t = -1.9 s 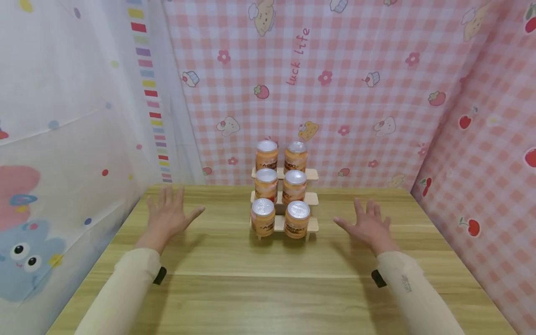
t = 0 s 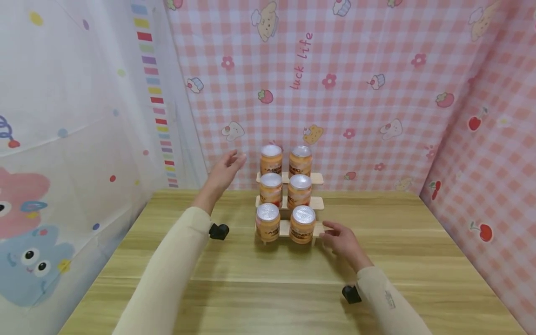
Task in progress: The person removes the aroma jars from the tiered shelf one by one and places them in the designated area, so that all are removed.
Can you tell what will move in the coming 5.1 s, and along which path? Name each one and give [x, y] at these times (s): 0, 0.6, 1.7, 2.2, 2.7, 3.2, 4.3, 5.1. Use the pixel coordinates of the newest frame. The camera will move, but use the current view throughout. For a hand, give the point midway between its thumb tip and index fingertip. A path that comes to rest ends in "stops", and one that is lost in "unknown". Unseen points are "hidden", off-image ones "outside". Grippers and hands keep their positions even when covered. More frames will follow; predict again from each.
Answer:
orange can-shaped aroma jar with silver lid: [271, 159] [271, 159] [271, 159] [271, 159] [267, 157] [236, 151] [198, 188] [189, 229]
left hand: [242, 153] [256, 152] [268, 155] [270, 154] [266, 150] [235, 143] [197, 179] [189, 220]

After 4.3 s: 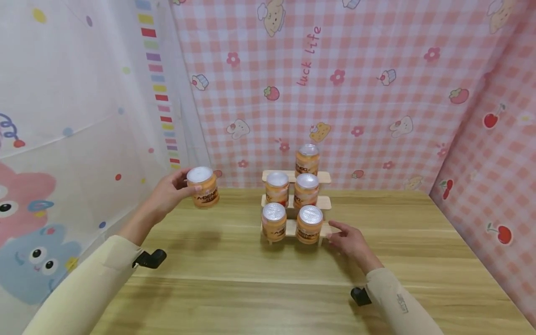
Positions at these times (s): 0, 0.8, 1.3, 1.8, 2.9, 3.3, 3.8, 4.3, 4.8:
orange can-shaped aroma jar with silver lid: [204, 187] [193, 228] [186, 242] stops
left hand: [202, 178] [194, 219] [187, 232] [183, 235] [187, 204] [201, 188] [225, 171] [244, 158] [265, 149]

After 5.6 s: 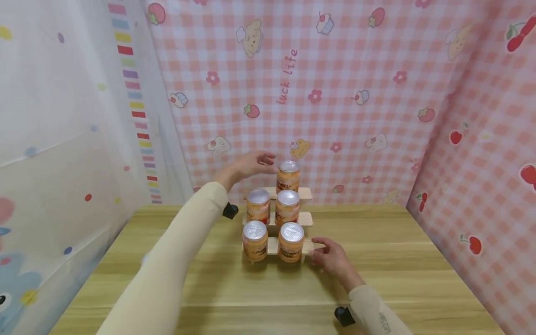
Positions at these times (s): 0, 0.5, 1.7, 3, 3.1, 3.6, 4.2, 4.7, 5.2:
orange can-shaped aroma jar with silver lid: [288, 176] [288, 175] [277, 163] [196, 205] [193, 213] [192, 233] [198, 263] [199, 273] [196, 271]
left hand: [276, 163] [285, 167] [275, 157] [196, 195] [193, 203] [193, 224] [199, 251] [201, 260] [195, 257]

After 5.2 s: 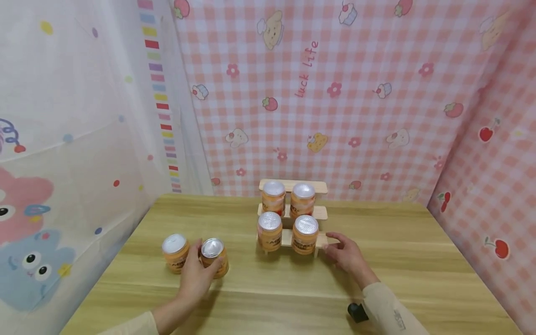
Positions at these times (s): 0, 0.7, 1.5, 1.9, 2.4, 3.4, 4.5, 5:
orange can-shaped aroma jar with silver lid: [274, 197] [274, 197] [274, 197] [274, 197] [274, 197] [273, 198] [267, 190] [254, 180]
left hand: [213, 245] [221, 212] [248, 186] [258, 183] [267, 185] [274, 190] [268, 180] [254, 169]

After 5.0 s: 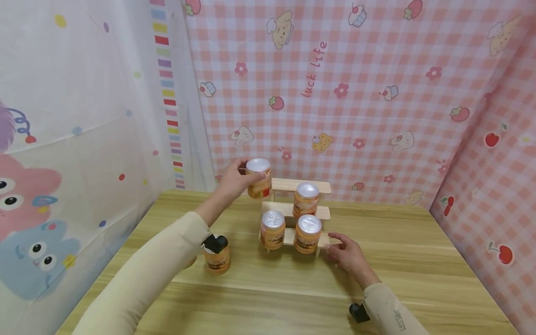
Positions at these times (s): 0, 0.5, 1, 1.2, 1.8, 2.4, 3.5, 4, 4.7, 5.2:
orange can-shaped aroma jar with silver lid: [259, 178] [245, 187] [233, 211] [235, 223] [245, 251] [251, 266] stops
left hand: [259, 167] [246, 176] [235, 198] [236, 209] [247, 237] [253, 253] [252, 253] [251, 248] [250, 224] [256, 200]

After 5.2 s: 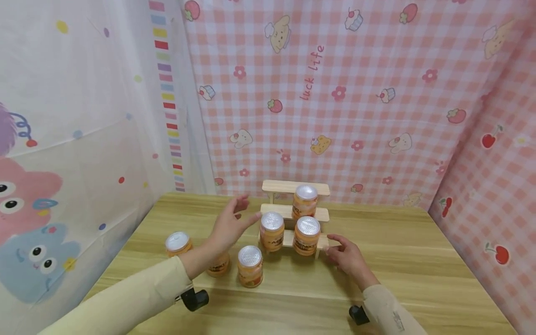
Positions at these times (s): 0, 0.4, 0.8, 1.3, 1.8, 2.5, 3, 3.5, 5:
orange can-shaped aroma jar with silver lid: [305, 201] [305, 201] [305, 201] [305, 201] [305, 202] [304, 201] [305, 201] [304, 201] [279, 169]
left hand: [255, 201] [265, 187] [284, 177] [294, 179] [297, 184] [303, 191] [305, 193] [305, 193] [280, 157]

